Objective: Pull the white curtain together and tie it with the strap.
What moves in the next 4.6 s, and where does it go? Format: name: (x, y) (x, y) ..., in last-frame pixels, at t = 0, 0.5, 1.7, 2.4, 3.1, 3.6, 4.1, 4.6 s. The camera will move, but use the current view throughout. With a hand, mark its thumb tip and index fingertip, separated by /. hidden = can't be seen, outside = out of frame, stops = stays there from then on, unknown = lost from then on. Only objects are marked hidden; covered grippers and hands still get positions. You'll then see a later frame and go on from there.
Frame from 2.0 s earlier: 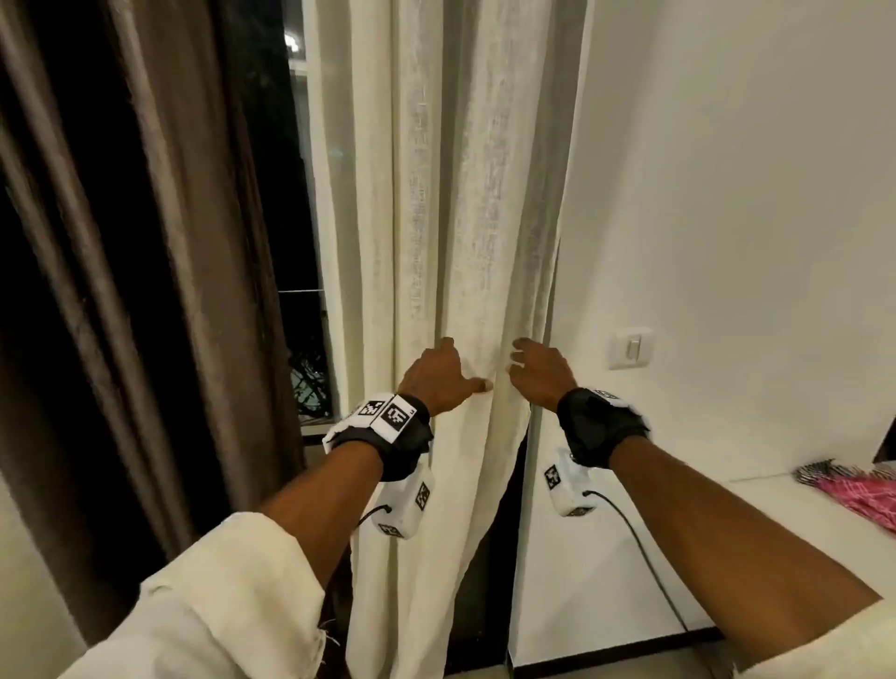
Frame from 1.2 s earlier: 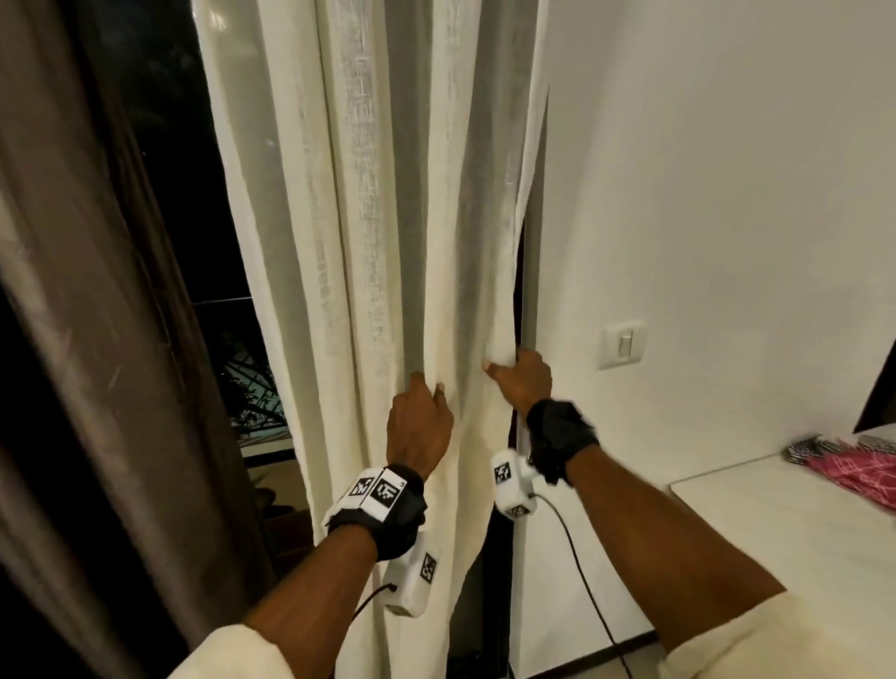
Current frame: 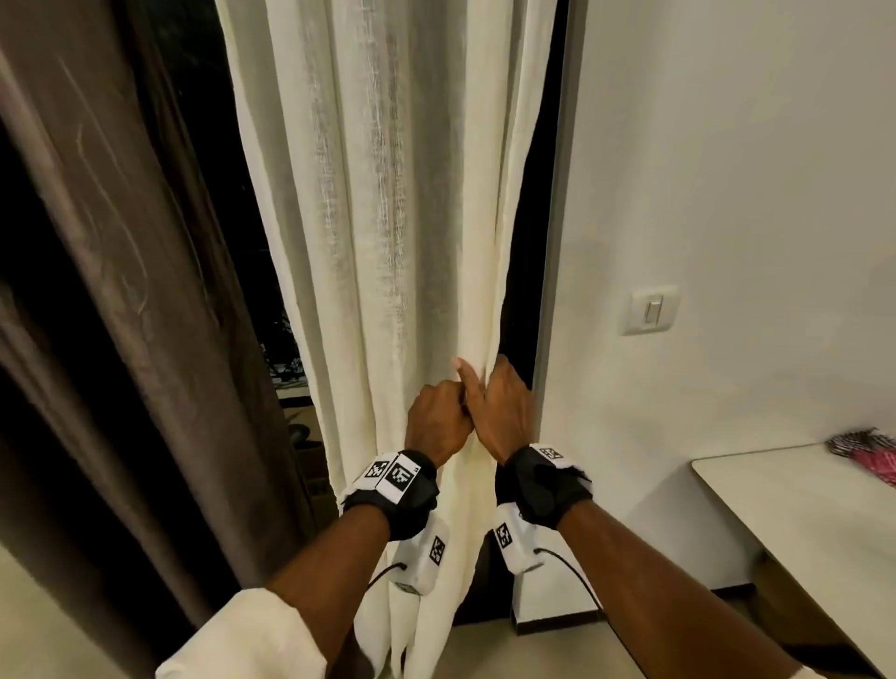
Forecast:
white curtain: (413, 308) (412, 321) (411, 377) (392, 359) (381, 362) (388, 365) (398, 359) (406, 346)
left hand: (468, 396)/(464, 418) (433, 383)/(375, 373) (460, 503)/(454, 502) (397, 463)/(391, 485) (353, 435)/(308, 417) (380, 500)/(381, 511) (382, 443)/(380, 432) (445, 433)/(423, 423)
right hand: (455, 360)/(479, 363) (502, 379)/(492, 342) (421, 465)/(451, 478) (431, 478)/(420, 470) (379, 469)/(400, 492) (368, 465)/(373, 466) (387, 459)/(392, 461) (381, 473)/(383, 468)

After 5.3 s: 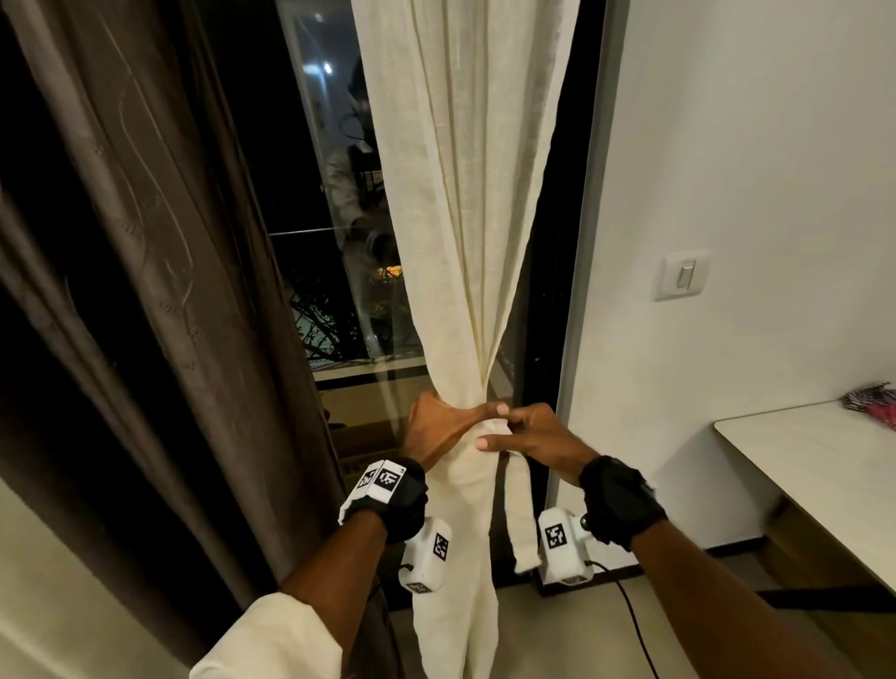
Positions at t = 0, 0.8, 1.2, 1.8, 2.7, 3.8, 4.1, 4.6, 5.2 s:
white curtain: (461, 322) (484, 329) (501, 332) (469, 314) (477, 324) (473, 313) (462, 314) (460, 316) (459, 325)
white fabric strap: (518, 497) (446, 460) (450, 422) (554, 365) (467, 428) (482, 379) (475, 377) (460, 393) (460, 388)
left hand: (502, 407)/(475, 402) (504, 392)/(495, 420) (457, 427)/(447, 420) (537, 343)/(530, 398) (481, 381)/(483, 372) (500, 401)/(462, 371) (471, 404)/(465, 375) (463, 412)/(466, 377) (473, 404)/(461, 387)
right hand: (480, 446)/(486, 443) (468, 419)/(467, 410) (489, 418)/(492, 402) (461, 393)/(452, 391) (497, 392)/(481, 437) (501, 370)/(477, 381) (491, 373)/(487, 374) (476, 412)/(473, 418) (482, 388)/(473, 407)

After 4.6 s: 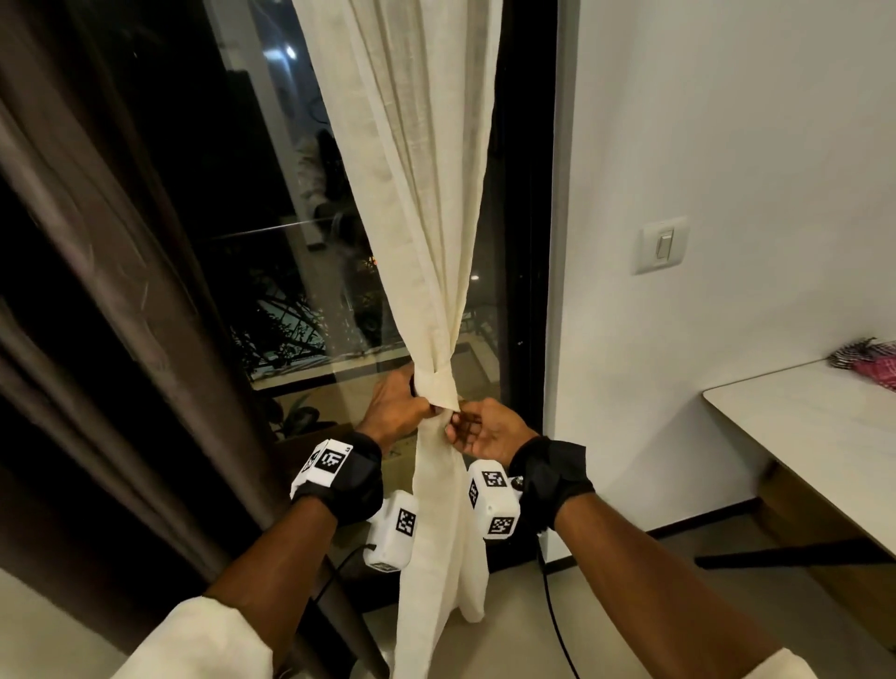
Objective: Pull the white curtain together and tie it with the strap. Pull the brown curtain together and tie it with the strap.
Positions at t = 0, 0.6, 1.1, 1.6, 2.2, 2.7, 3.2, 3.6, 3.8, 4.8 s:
white curtain: (428, 308) (429, 318) (418, 309) (396, 279) stops
white fabric strap: (437, 388) (437, 382) (425, 350) (426, 339) stops
brown curtain: (119, 364) (119, 364) (119, 364) (119, 364) outside outside outside outside outside outside
left hand: (438, 409)/(439, 373) (449, 400)/(436, 382) (429, 403)/(397, 386) (108, 385)/(81, 363) (114, 398)/(56, 396) (132, 417)/(144, 431) (21, 411)/outside (74, 422)/(73, 440) (70, 423)/(81, 439) (21, 438)/(27, 450)
right hand: (453, 407)/(450, 414) (457, 382)/(450, 403) (436, 354)/(440, 361) (168, 372)/(218, 379) (182, 372)/(210, 384) (113, 390)/(144, 423) (123, 394)/(157, 409) (101, 413)/(130, 413) (13, 404)/(89, 433) (40, 442)/(75, 436)

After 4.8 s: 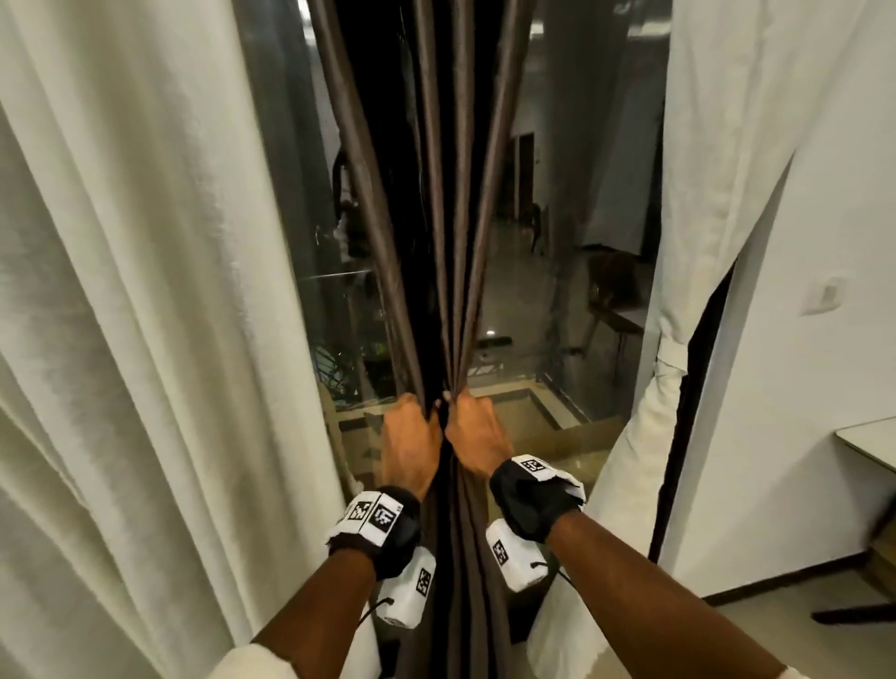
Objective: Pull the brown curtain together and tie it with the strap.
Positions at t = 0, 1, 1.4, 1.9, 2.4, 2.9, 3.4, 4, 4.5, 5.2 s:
brown curtain: (435, 336) (437, 303) (448, 242) (445, 194) (447, 176) (445, 165) (440, 165) (419, 149) (421, 155) (429, 150)
brown velcro strap: hidden (404, 278) (404, 278) (372, 144) (369, 133) (375, 134) (360, 122) (439, 130) (470, 167) (472, 109)
left hand: (433, 402)/(428, 414) (432, 343)/(436, 330) (466, 347)/(460, 343) (411, 133)/(352, 108) (364, 113)/(384, 131) (351, 103)/(367, 111) (384, 69)/(408, 102) (433, 119)/(431, 103) (434, 114)/(441, 104) (439, 106)/(431, 86)
right hand: (449, 406)/(456, 406) (457, 289)/(486, 275) (418, 167)/(464, 164) (439, 164)/(445, 140) (437, 144)/(450, 147) (402, 126)/(431, 151) (424, 159)/(433, 158) (456, 118)/(466, 119) (456, 135)/(451, 136) (471, 92)/(475, 120)

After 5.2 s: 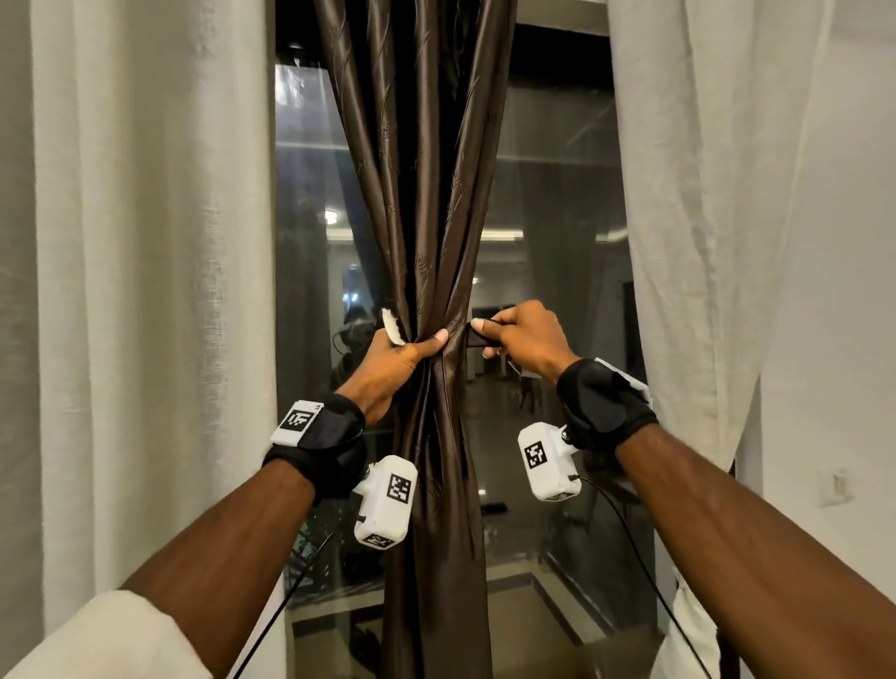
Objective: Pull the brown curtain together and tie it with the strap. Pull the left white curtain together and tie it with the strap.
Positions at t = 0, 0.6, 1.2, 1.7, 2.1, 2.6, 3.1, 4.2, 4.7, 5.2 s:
brown curtain: (434, 357) (413, 375) (398, 378) (408, 371) (407, 373) (413, 373) (419, 378) (417, 459) stops
brown velcro strap: (476, 332) (378, 345) (344, 345) (352, 338) (370, 340) (383, 339) (392, 339) (403, 348) stops
white curtain: (140, 364) (140, 364) (140, 364) (140, 364) (140, 364) (140, 364) (140, 364) (140, 364) outside (7, 572)
left hand: (448, 334)/(441, 317) (398, 350)/(395, 343) (385, 353)/(374, 350) (350, 342)/(344, 335) (370, 340)/(375, 331) (377, 343)/(378, 332) (395, 352)/(388, 343) (204, 411)/(211, 406) (162, 524)/(142, 529) (218, 555)/(224, 567)
right hand: (475, 320)/(479, 341) (383, 358)/(387, 349) (343, 338)/(349, 336) (355, 325)/(368, 332) (366, 320)/(376, 332) (383, 329)/(389, 344) (391, 334)/(390, 327) (247, 426)/(291, 426) (256, 522)/(268, 511) (227, 530)/(232, 546)

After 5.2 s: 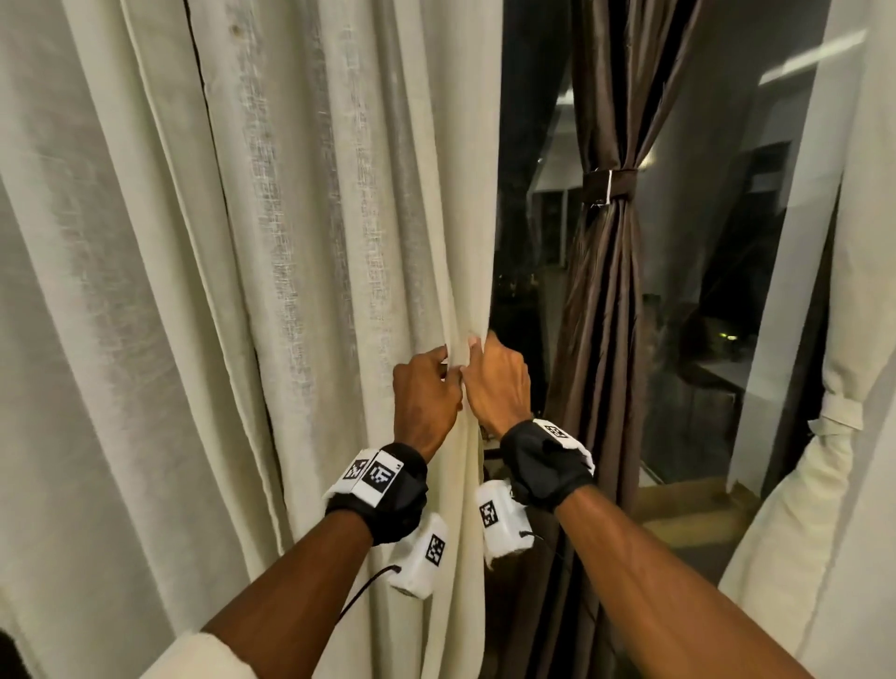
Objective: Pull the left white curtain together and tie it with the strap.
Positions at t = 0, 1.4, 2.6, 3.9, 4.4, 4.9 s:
white curtain: (378, 336) (356, 341) (384, 354) (398, 325) (397, 320) (402, 335)
left hand: (462, 357)/(462, 368) (404, 386)/(364, 347) (388, 462)/(425, 413) (419, 386)/(425, 379) (441, 315)/(425, 331) (423, 352)/(424, 359)
right hand: (472, 337)/(467, 353) (457, 376)/(460, 383) (374, 388)/(393, 394) (374, 334)/(401, 339) (401, 352)/(409, 343) (404, 404)/(421, 371)

